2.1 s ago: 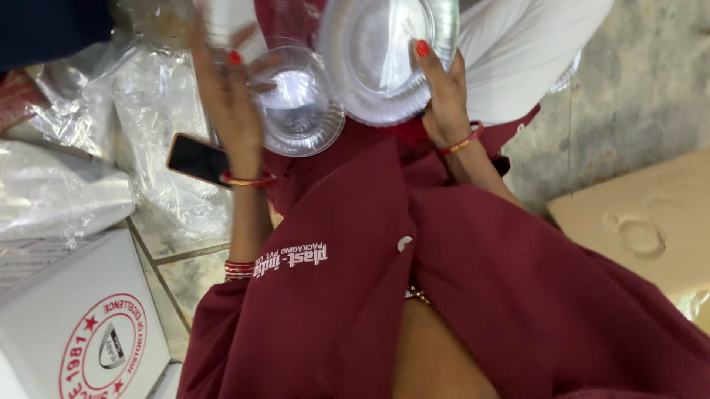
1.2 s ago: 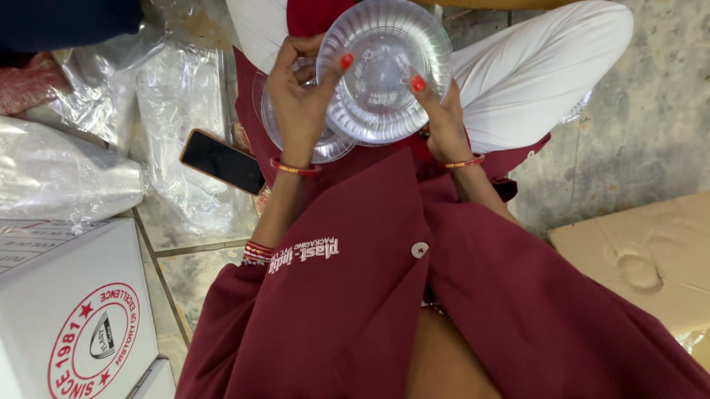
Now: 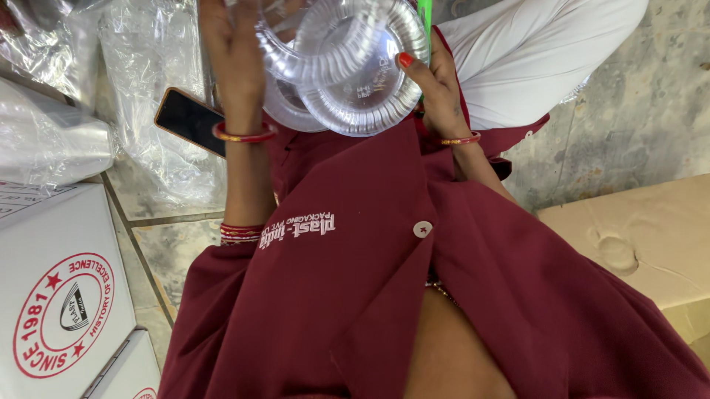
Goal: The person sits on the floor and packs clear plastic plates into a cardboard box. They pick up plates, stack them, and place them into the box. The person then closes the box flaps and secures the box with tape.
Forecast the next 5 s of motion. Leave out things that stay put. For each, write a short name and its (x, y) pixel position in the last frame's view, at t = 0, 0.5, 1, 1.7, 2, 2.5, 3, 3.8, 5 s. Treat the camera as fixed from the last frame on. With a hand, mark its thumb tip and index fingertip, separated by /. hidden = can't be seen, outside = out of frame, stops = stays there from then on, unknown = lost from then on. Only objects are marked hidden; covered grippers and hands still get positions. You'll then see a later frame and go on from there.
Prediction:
stack of clear plastic plates: (361, 69) (357, 74) (360, 66) (366, 67) (376, 55) (393, 47) (391, 51) (414, 15) (388, 35)
green utility knife: (425, 20) (424, 29) (428, 30) (434, 37) (447, 24) (468, 9) (461, 4) (488, 9) (472, 3)
clear plastic plate: (319, 24) (339, 52) (339, 49) (288, 26) (196, 4) outside (280, 2) outside (362, 10)
left hand: outside outside/(287, 6) (311, 9)/outside outside (156, 16)/outside outside (247, 8)/outside (200, 10)/outside (316, 6)/(313, 25)
right hand: (406, 61)/(400, 27) (409, 61)/(403, 26) (414, 63)/(407, 29) (413, 64)/(421, 21) (422, 57)/(428, 22) (440, 48)/(448, 16) (435, 45)/(436, 22) (455, 38)/(452, 18) (426, 38)/(437, 8)

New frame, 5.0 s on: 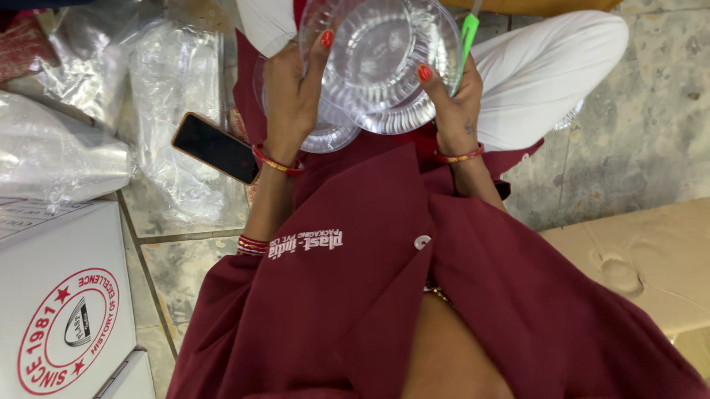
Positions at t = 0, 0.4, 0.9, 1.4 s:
stack of clear plastic plates: (390, 67) (396, 66) (392, 73) (520, 11)
green utility knife: (467, 39) (464, 37) (461, 37) outside
clear plastic plate: (366, 44) (324, 54) (324, 58) (316, 37)
left hand: (324, 41)/(321, 57) (296, 40)/(295, 46) (290, 36)/(295, 52) (250, 32)/(262, 61)
right hand: (426, 69)/(435, 43) (433, 64)/(433, 45) (424, 82)/(439, 41) (543, 22)/(548, 4)

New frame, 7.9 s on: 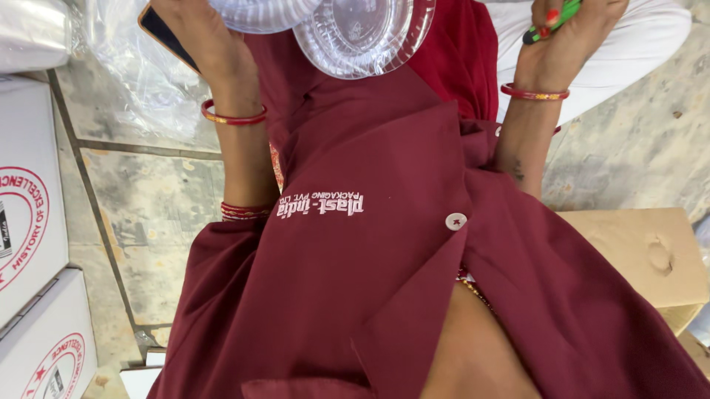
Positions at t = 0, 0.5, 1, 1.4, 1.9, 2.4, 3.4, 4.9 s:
stack of clear plastic plates: (264, 9) outside outside outside (407, 13) (387, 64) (491, 47) (445, 65)
green utility knife: (560, 16) (566, 0) outside outside outside (430, 13) (427, 23) hidden
left hand: outside outside outside outside outside outside/(415, 7) (469, 46)/outside (418, 78)/(420, 45)
right hand: outside outside outside outside outside (410, 44)/(400, 18) (442, 24)/(424, 7) (425, 27)/(408, 11)

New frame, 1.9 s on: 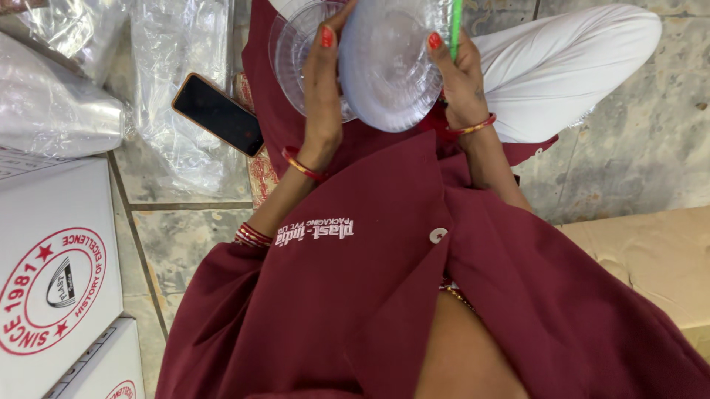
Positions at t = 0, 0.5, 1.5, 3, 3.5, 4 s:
stack of clear plastic plates: (393, 61) (380, 107) (484, 76) (441, 97) (415, 89) (385, 65)
green utility knife: (456, 28) (414, 58) (413, 66) hidden (460, 37) (449, 29)
left hand: (323, 43)/(347, 11) (304, 50)/(390, 56) (446, 80)/(445, 17) (404, 113)/(397, 86) (410, 132)/(385, 66) (325, 61)/(332, 48)
right hand: (432, 44)/(432, 28) (399, 86)/(389, 66) (426, 65)/(409, 53) (411, 70)/(396, 59) (423, 66)/(423, 50) (464, 45)/(431, 29)

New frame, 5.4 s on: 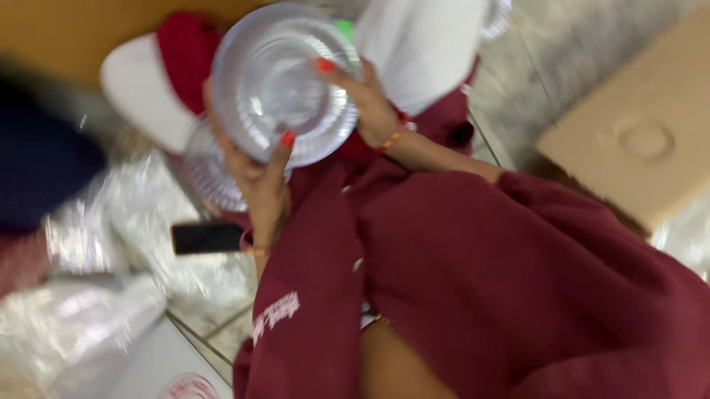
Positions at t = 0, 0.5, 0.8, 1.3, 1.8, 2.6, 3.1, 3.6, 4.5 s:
stack of clear plastic plates: (285, 84) (391, 46) (433, 30) (497, 7) stops
green utility knife: (345, 30) (446, 14) (486, 8) outside (346, 3) (380, 61) (384, 60) (377, 61) (362, 50)
left hand: (299, 139)/(220, 97) (221, 132)/(173, 104) (171, 147)/(121, 135) (86, 253)/(59, 249) (178, 199)/(162, 189) (240, 170)/(210, 167) (224, 168)/(217, 184) (219, 181)/(224, 199) (201, 184)/(220, 198)

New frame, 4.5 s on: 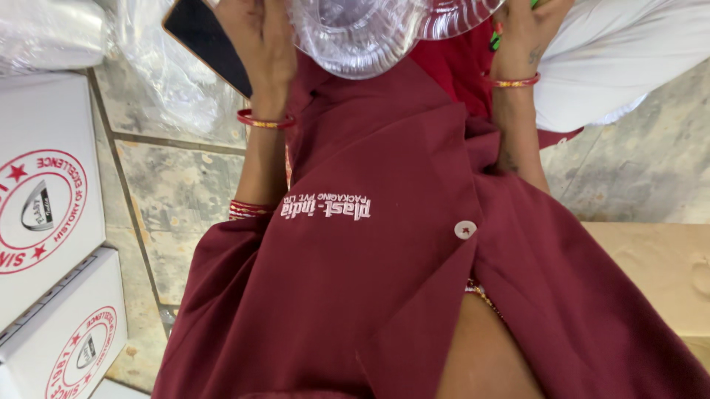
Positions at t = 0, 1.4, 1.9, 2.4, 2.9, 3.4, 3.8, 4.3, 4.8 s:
green utility knife: (510, 22) outside outside (481, 18) outside (485, 0) (477, 10) (623, 53) (623, 63)
clear plastic plate: (353, 17) outside outside (354, 1) outside outside (345, 6) outside (382, 7)
clear plastic plate: (453, 11) outside outside (407, 44) (401, 25) (420, 37) (409, 50) (571, 4) (584, 17)
left hand: outside/(273, 17) outside (351, 18)/outside outside outside outside outside outside outside
right hand: outside outside outside (448, 51)/(440, 25) outside (470, 7)/outside (455, 32)/outside (608, 45)/(624, 22) (612, 49)/(624, 28)

